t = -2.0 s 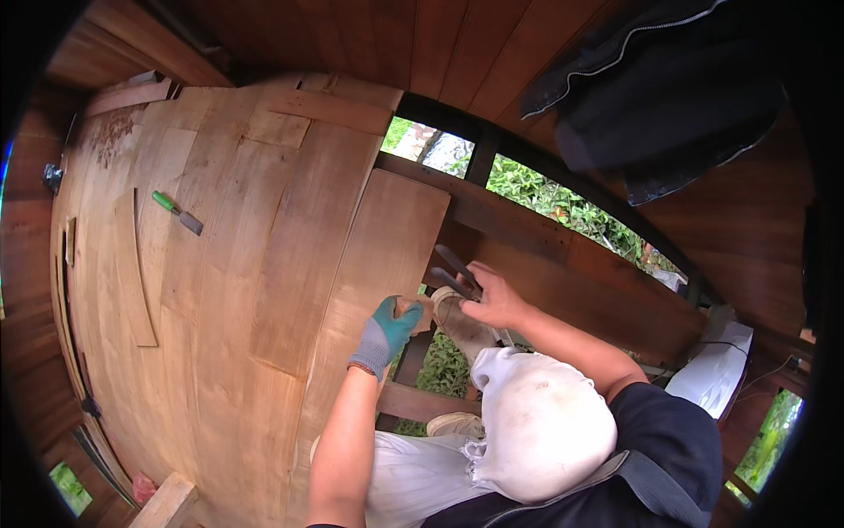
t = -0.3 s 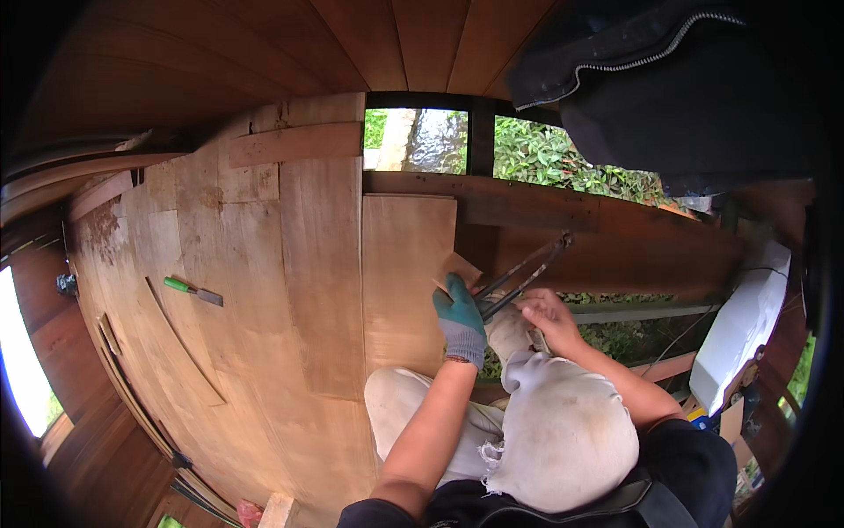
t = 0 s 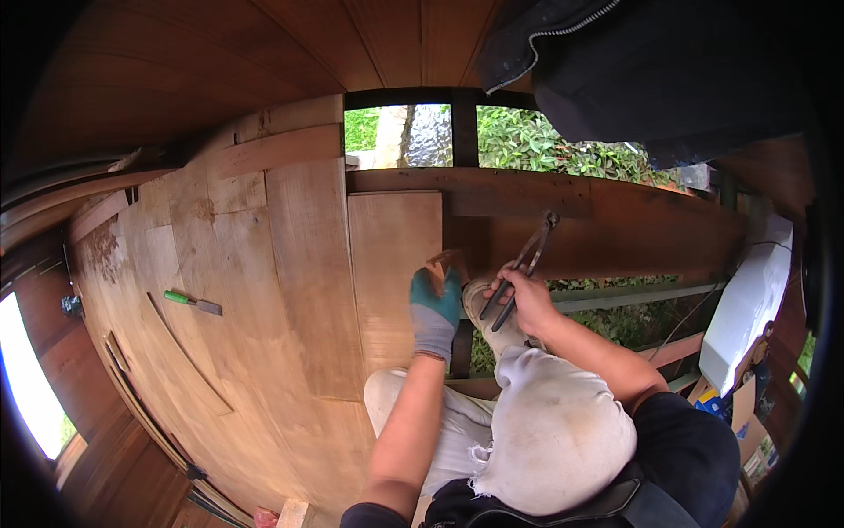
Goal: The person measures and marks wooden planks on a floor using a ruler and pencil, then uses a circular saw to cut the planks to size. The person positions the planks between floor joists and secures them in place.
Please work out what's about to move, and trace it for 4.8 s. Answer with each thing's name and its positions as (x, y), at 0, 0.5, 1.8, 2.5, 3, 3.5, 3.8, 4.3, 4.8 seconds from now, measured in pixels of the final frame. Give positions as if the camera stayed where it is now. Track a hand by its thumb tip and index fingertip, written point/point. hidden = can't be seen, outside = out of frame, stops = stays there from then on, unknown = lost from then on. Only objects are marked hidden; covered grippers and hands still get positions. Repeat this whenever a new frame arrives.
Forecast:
dark metal pincers: (524, 265) (475, 251) (504, 299) (486, 237) (287, 310) hidden (214, 495) outside outside
small wooden block: (444, 268) (451, 263) hidden (409, 378) (455, 515) outside outside outside outside
left hand: (458, 272)/(436, 270) (457, 286)/(441, 245) (444, 267)/(445, 241) (428, 380)/(392, 361) outside/(445, 505) outside outside outside outside
right hand: (500, 268)/(498, 270) (466, 265)/(465, 257) (501, 284)/(501, 285) (539, 262)/(527, 243) (725, 258)/(730, 251) unknown

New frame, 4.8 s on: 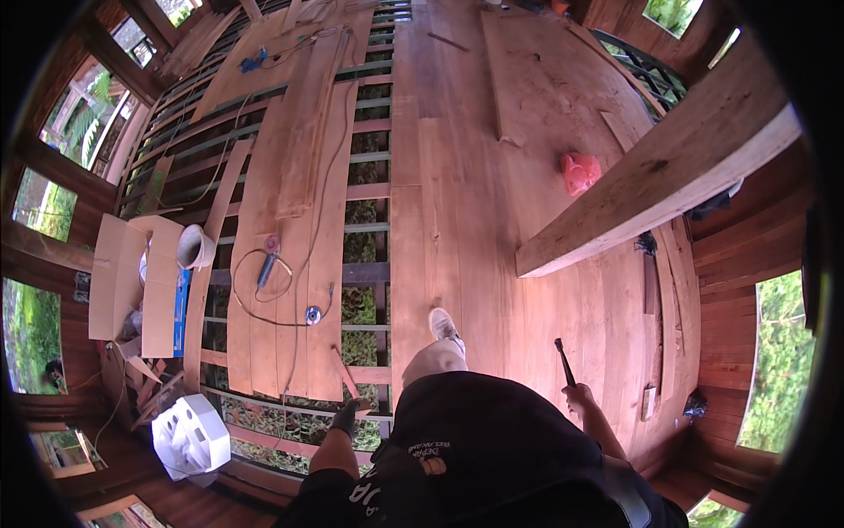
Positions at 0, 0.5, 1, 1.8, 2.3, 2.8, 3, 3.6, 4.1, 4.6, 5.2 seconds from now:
dark metal pincers: (566, 366) (483, 204) (485, 197) (492, 268) (525, 174) (521, 115) (519, 99) (528, 96) (512, 115) (472, 128) (447, 124)
small wooden block: (361, 405) (469, 231) (479, 215) hidden hidden hidden hidden hidden (526, 122) (484, 138) hidden
left hand: (358, 398)/(360, 406) (467, 241)/(461, 230) (403, 232)/(403, 231) (377, 242)/(378, 246) (417, 113)/(420, 119) (421, 77)/(423, 82) (420, 73)/(422, 78) (431, 92)/(433, 97) (436, 188)/(440, 196) (397, 209)/(393, 219) (397, 205)/(401, 217)
right hand: (563, 389)/(567, 395) (482, 226)/(478, 240) (478, 214)/(489, 217) (481, 269)/(493, 286) (514, 151)/(530, 166) (516, 113)/(532, 122) (516, 100)/(533, 106) (536, 97)/(545, 99) (524, 120)/(531, 116) (485, 137)/(486, 132) (399, 179)/(392, 176)

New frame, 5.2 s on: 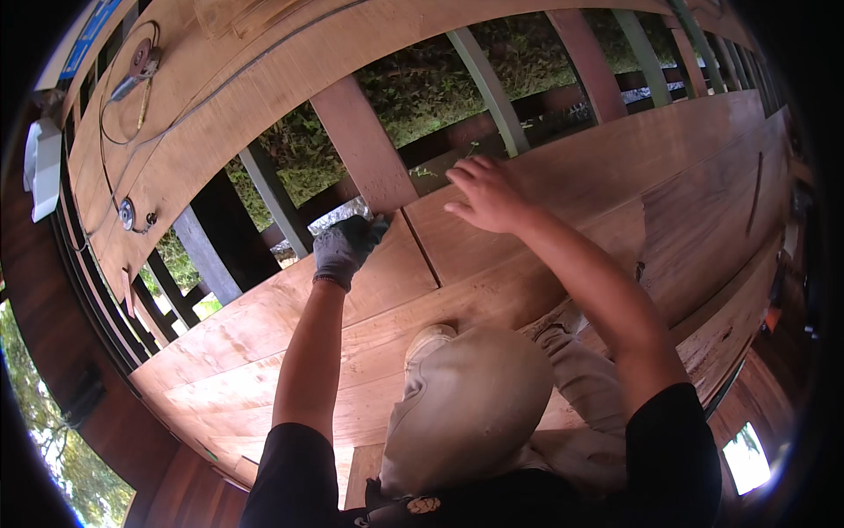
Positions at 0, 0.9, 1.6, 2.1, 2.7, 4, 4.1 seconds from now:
long wooden floor plank: (613, 158) (595, 169) (603, 160) (603, 161) (635, 159) stops
left hand: (386, 220)/(367, 235) (386, 223)/(366, 232) (389, 217)/(368, 233) (388, 214)/(371, 237) (368, 211)/(362, 224) (389, 221)/(374, 230) (390, 221)/(375, 230)
right hand: (456, 203)/(462, 173) (425, 216)/(444, 193) (426, 218)/(442, 188) (427, 219)/(445, 190) (472, 245)/(467, 214) (466, 201)/(479, 171) (467, 202)/(479, 171)

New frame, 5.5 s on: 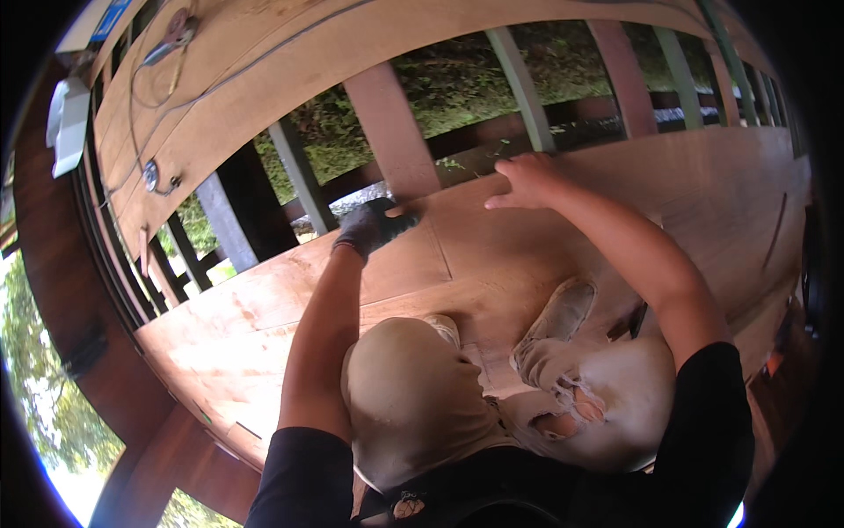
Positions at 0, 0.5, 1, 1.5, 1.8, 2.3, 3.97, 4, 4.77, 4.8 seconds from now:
long wooden floor plank: (646, 174) (666, 165) (664, 177) (658, 171) (655, 170) (658, 170) hidden hidden hidden hidden
left hand: (419, 219)/(401, 209) (434, 216)/(411, 199) (433, 216)/(410, 202) (423, 220)/(400, 209) (423, 218)/(401, 209) (422, 221)/(410, 214) (409, 285)/(387, 270) (408, 297)/(390, 286) (363, 451)/(340, 423) (360, 452)/(329, 418)
right hand: (494, 204)/(511, 175) (507, 199)/(519, 169) (504, 203)/(517, 172) (489, 202)/(512, 176) (491, 204)/(514, 175) (493, 207)/(517, 179) (598, 280)/(603, 280) (605, 306)/(610, 305) (537, 516)/(532, 508) (547, 515)/(539, 509)

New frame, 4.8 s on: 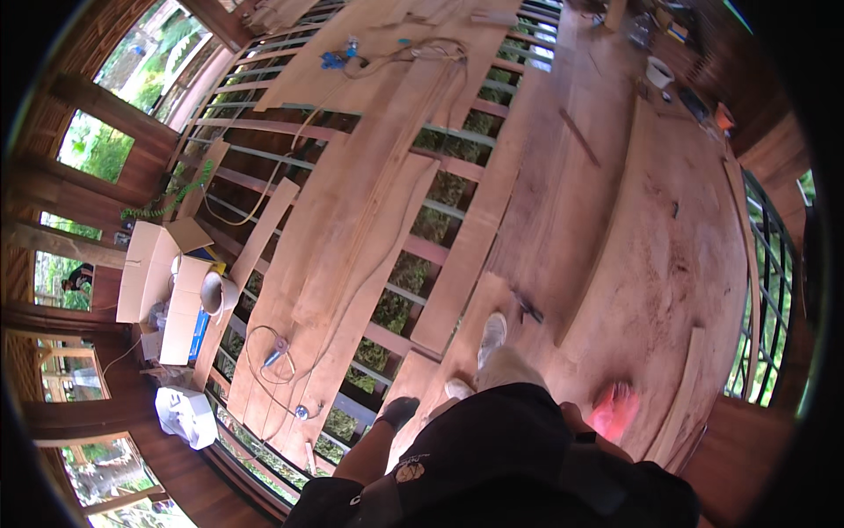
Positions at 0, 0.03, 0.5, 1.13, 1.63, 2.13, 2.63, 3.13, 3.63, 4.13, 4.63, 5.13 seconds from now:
hand saw with teal handle: hidden hidden hidden (401, 47) (401, 47) (401, 47) (401, 47) (401, 47) (401, 47) (401, 47) (401, 43) (364, 12)
left hand: (415, 401)/(413, 406) (413, 400)/(409, 406) (390, 360)/(390, 361) (264, 192)/(270, 191) (266, 162)/(271, 167) (278, 133)/(277, 133) (299, 60)/(298, 65) (344, 35)/(348, 35) (362, 13)/(363, 17) (351, 18)/(359, 20) (355, 15)/(361, 17) (376, 20)/(384, 24)
right hand: (550, 410)/(554, 413) (552, 405)/(556, 409) (544, 281)/(546, 285) (433, 179)/(439, 185) (398, 159)/(409, 164) (389, 106)/(392, 115) (361, 80)/(367, 87) (362, 76)/(362, 82) (382, 38)/(382, 45) (388, 47)/(386, 52) (395, 39)/(394, 46) (360, 17)/(359, 25)

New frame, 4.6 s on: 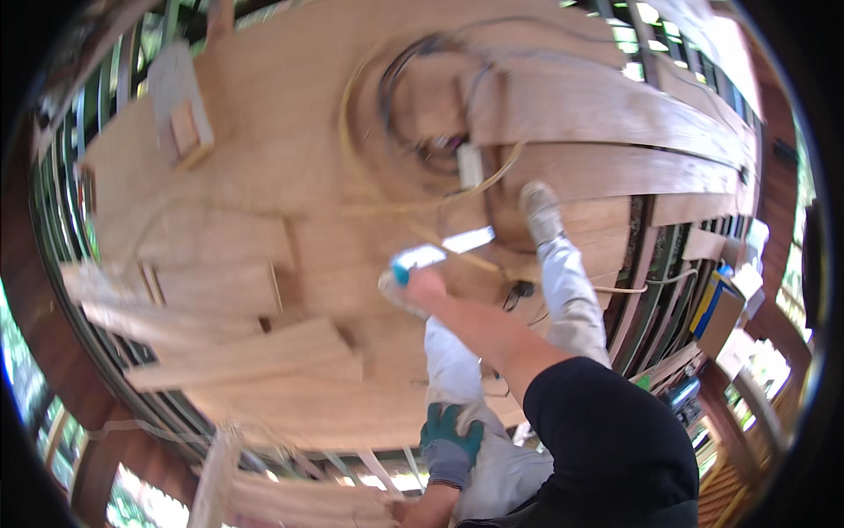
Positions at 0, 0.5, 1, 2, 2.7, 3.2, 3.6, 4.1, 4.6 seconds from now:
hand saw with teal handle: (438, 251) (607, 385) (687, 388) (752, 297) (775, 235) (792, 172) hidden hidden hidden
left hand: (477, 426)/(458, 409) (438, 370)/(410, 344) (593, 228)/(580, 217) (766, 126)/(764, 131) (753, 107)/(751, 111) (765, 118)/(759, 116) (773, 120)/(771, 120) unknown
right hand: (396, 292)/(413, 279) (572, 391)/(564, 369) (660, 381)/(652, 380) (736, 289)/(729, 295) (765, 232)/(761, 237) (785, 170)/(782, 170) (789, 160)/(786, 158) unknown

